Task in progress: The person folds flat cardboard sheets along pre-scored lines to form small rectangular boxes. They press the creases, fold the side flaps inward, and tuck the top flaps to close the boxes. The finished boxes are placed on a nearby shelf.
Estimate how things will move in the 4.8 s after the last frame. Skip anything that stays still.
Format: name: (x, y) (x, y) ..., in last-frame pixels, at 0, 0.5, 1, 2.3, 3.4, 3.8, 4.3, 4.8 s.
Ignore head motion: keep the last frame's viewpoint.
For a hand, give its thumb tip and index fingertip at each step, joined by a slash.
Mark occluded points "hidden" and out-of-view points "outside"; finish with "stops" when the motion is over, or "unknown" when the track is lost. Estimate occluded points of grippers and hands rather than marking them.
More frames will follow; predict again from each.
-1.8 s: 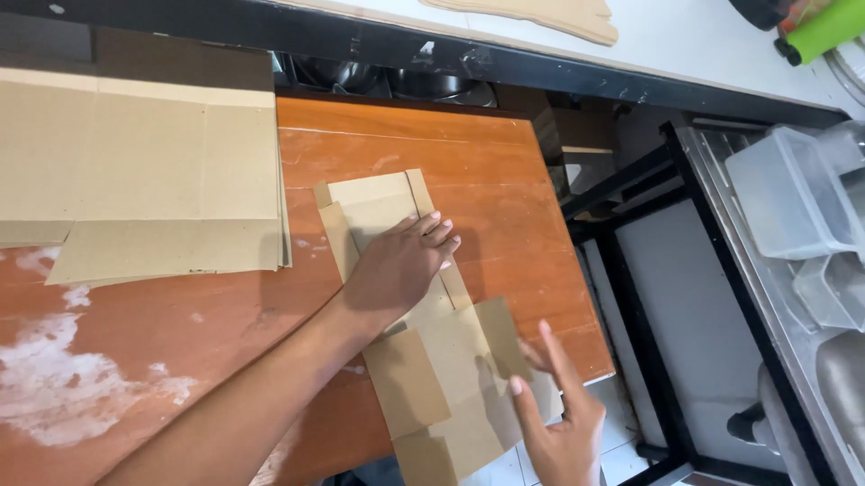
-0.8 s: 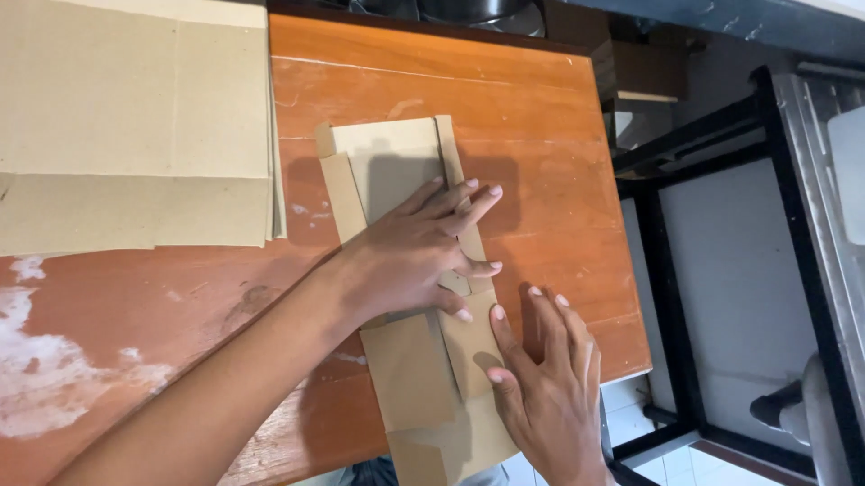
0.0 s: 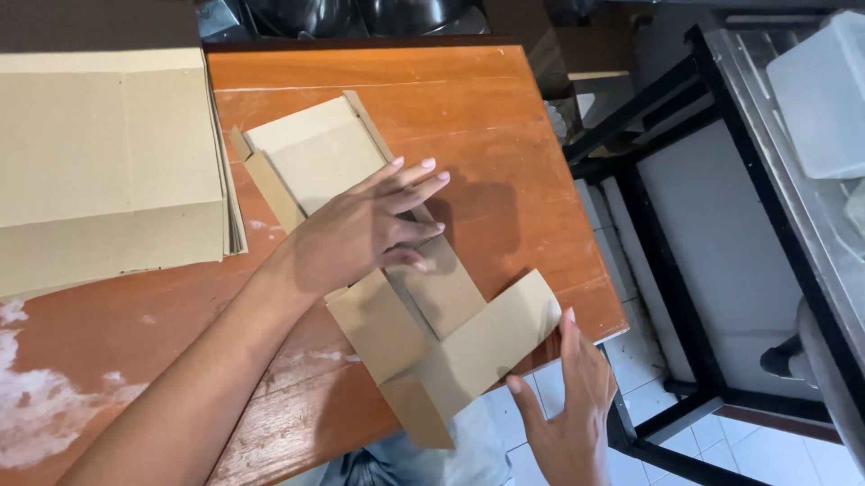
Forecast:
brown cardboard folding box: (383, 263) (373, 247) (371, 260) (362, 281) (337, 253) (340, 253) (351, 251) (394, 277)
left hand: (427, 264)/(437, 233) (484, 355)/(482, 310) (481, 398)/(448, 364) (334, 413)/(390, 376) (312, 355)/(287, 302) (347, 349)/(295, 274) (321, 344)/(217, 255) (321, 284)/(317, 255)
right hand: (513, 377)/(576, 315) (504, 352)/(499, 339) (502, 393)/(483, 356) (487, 404)/(436, 263) (441, 299)/(451, 226) (426, 273)/(404, 211) (439, 275)/(420, 208) (428, 251)/(417, 234)

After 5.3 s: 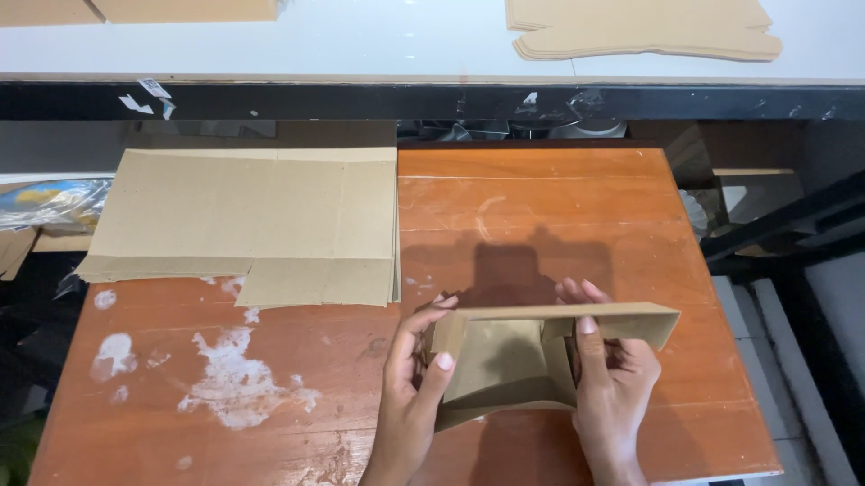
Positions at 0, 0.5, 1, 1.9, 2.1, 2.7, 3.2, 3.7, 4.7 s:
brown cardboard folding box: (520, 355) (515, 362) (512, 355) (506, 350) (505, 353) (487, 349) (488, 349) (485, 349) (501, 343)
left hand: (444, 348)/(449, 313) (425, 345)/(443, 303) (422, 342)/(430, 296) (420, 340)/(409, 303) (418, 344)/(417, 308) (369, 383)/(415, 316) (387, 347)/(414, 320) (400, 359)/(412, 317) (449, 416)/(432, 319)
right hand: (586, 316)/(578, 285) (591, 341)/(565, 304) (624, 382)/(626, 316) (622, 362)/(639, 322) (622, 359)/(634, 326) (616, 359)/(610, 332) (608, 364)/(606, 334) (603, 360)/(605, 333) (589, 346)/(585, 322)

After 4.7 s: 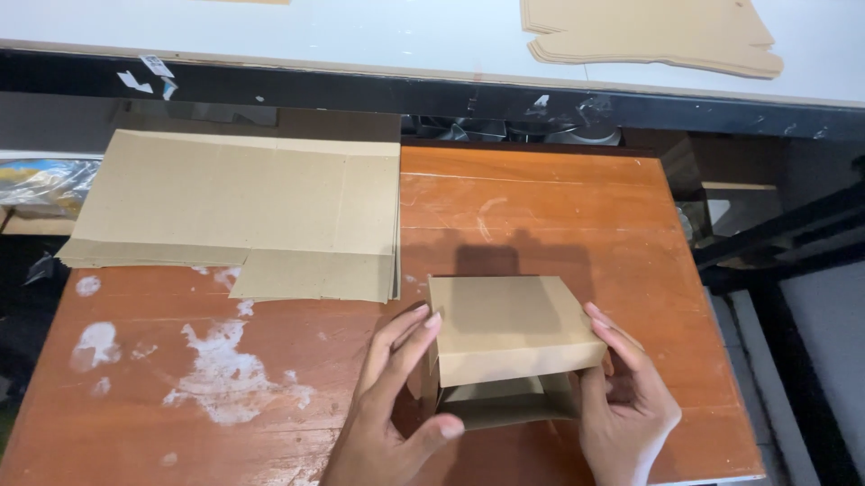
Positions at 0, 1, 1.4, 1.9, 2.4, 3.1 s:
brown cardboard folding box: (511, 346) (512, 359) (513, 358) (510, 354) (509, 355) (516, 383)
left hand: (457, 418)/(439, 320) (469, 414)/(451, 372) (446, 403)/(448, 370) (433, 404)/(448, 378) (440, 418)/(446, 379) (456, 448)/(444, 382)
right hand: (594, 351)/(591, 328) (608, 398)/(596, 389) (606, 404)/(594, 393) (587, 424)/(584, 387) (586, 408)/(582, 394) (578, 435)/(612, 334)

